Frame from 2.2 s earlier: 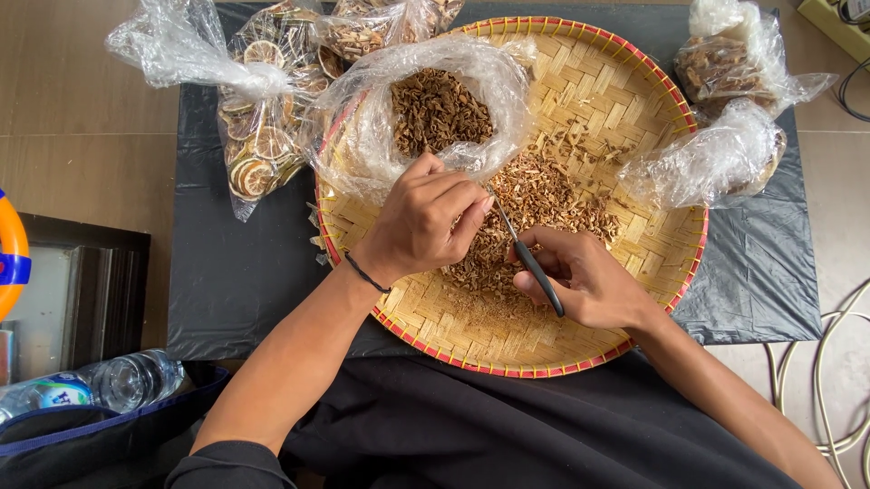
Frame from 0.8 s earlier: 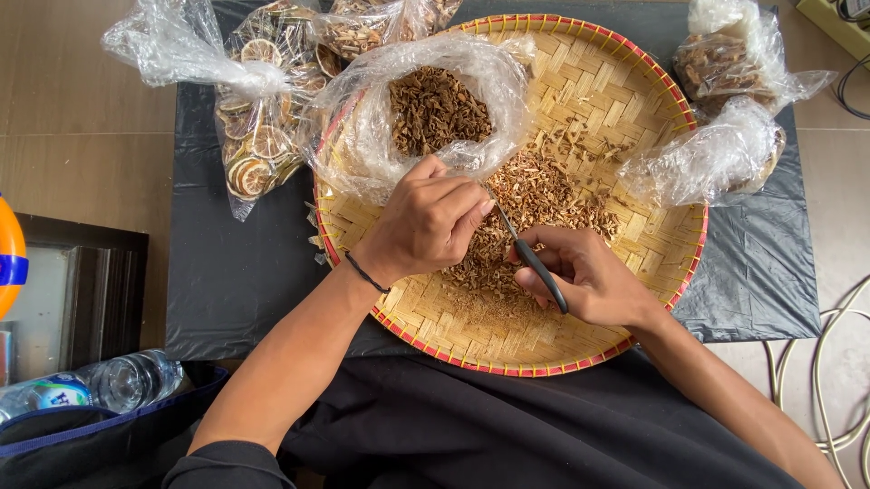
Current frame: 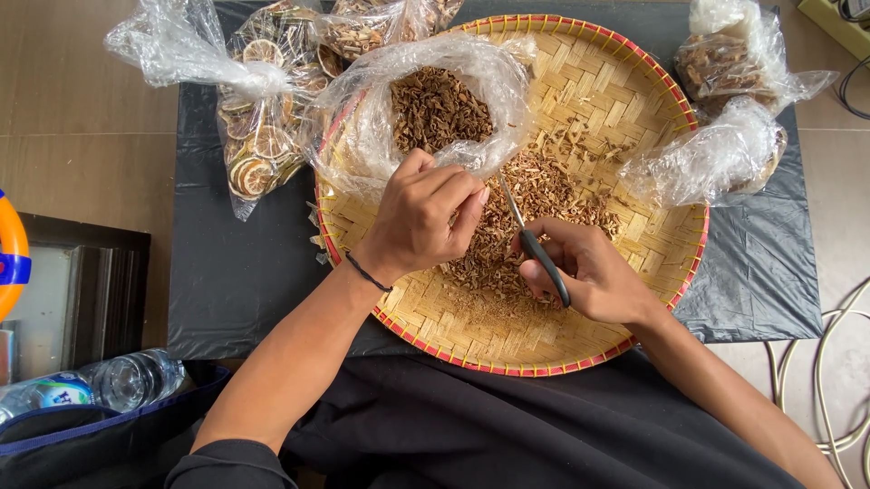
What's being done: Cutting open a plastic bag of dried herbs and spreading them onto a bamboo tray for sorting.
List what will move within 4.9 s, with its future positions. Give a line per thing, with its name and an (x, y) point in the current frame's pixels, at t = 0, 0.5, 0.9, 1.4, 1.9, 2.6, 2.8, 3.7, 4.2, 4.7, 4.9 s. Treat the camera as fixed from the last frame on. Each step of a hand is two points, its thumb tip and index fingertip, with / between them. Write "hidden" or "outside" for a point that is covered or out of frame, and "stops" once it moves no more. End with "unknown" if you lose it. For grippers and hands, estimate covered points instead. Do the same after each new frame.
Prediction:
left hand: (483, 191)/(477, 205) (479, 186)/(476, 202) (490, 194)/(490, 204) (490, 194)/(497, 201) (491, 198)/(499, 207) (494, 199)/(500, 208) (499, 199)/(500, 205) (497, 207)/(487, 217) (499, 205)/(488, 217) (501, 202)/(492, 214) (504, 204)/(495, 215)

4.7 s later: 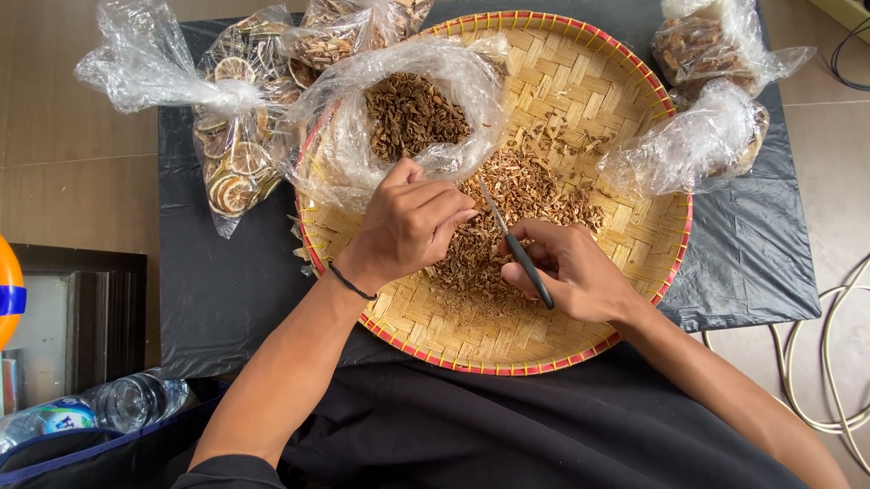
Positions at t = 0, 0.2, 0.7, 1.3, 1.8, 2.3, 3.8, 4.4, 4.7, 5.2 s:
left hand: (476, 204)/(469, 216) (479, 206)/(472, 217) (479, 205)/(471, 214) (478, 210)/(473, 217) (474, 205)/(475, 210) (471, 204)/(475, 208) (465, 198)/(473, 209) (462, 199)/(475, 208) (464, 198)/(476, 205) (457, 199)/(471, 206)

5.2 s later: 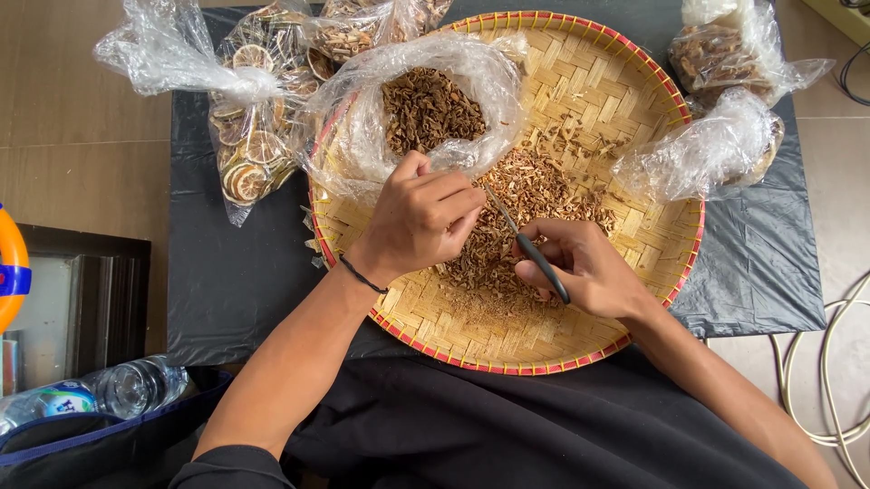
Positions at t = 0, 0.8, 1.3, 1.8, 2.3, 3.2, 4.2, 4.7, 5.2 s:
left hand: (474, 196)/(488, 204) (462, 177)/(470, 180) (392, 128)/(416, 101) (400, 109)/(413, 76) (413, 123)/(417, 115) (406, 116)/(408, 103) (401, 114)/(407, 88) (405, 132)/(412, 131) (398, 123)/(414, 112)

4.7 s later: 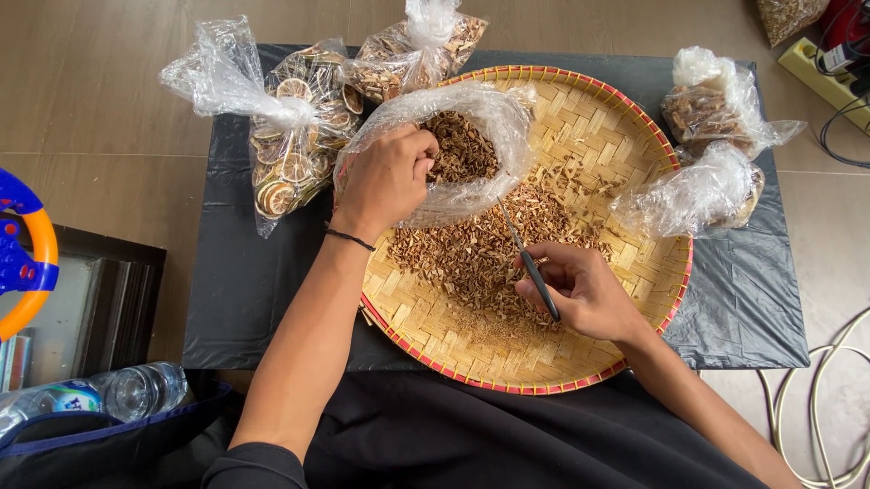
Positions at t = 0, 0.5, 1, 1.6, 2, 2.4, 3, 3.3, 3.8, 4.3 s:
left hand: (427, 162)/(433, 161) (422, 153)/(437, 145) (433, 165)/(460, 124) (457, 181)/(438, 120) (447, 188)/(458, 116) (426, 196)/(437, 123) (425, 188)/(438, 131) (423, 190)/(443, 137) (420, 177)/(438, 138) (417, 166)/(440, 131)

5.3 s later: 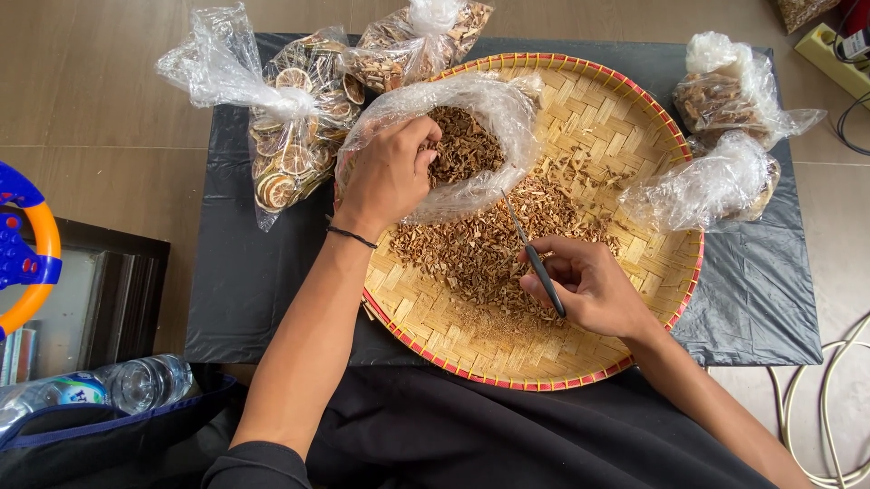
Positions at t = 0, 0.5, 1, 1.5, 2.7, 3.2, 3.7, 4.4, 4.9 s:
black-handled scissors: (534, 258) (533, 258) (534, 258) (533, 256) (535, 258) (529, 254) (520, 257) (568, 250) (554, 238)
left hand: (428, 153)/(440, 144) (420, 130)/(432, 120) (409, 150)/(429, 128) (424, 146)/(444, 129) (464, 182)/(473, 189) (478, 197)/(484, 211) (472, 196)/(481, 212) (463, 197)/(472, 193) (441, 162)/(450, 149)
right hand: (526, 285)/(515, 266) (526, 285)/(514, 266) (526, 284)/(514, 264) (527, 284)/(514, 262) (527, 286)/(511, 262) (521, 278)/(507, 267) (516, 284)/(501, 270) (551, 273)/(550, 275) (541, 263)/(546, 267)

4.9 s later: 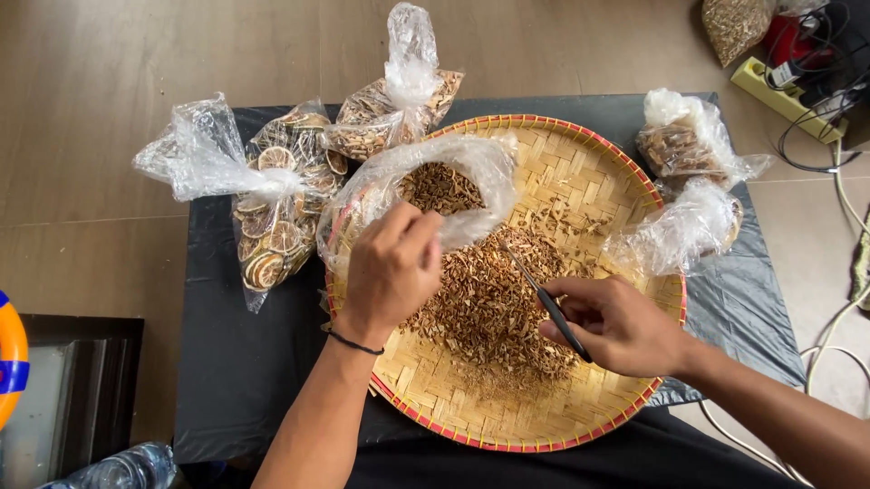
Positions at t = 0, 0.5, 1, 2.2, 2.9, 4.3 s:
black-handled scissors: (548, 302) (576, 341) (572, 340) (543, 330) (550, 322) (545, 318)
left hand: (430, 234)/(439, 223) (464, 292)/(468, 281) (483, 294)/(469, 275) (499, 280)/(502, 282) (492, 285)/(491, 284) (491, 277)/(508, 289)
right hand: (539, 330)/(543, 329) (569, 374)/(565, 365) (568, 371)/(555, 361) (540, 358)/(523, 334) (548, 353)/(532, 327) (547, 353)/(533, 325)

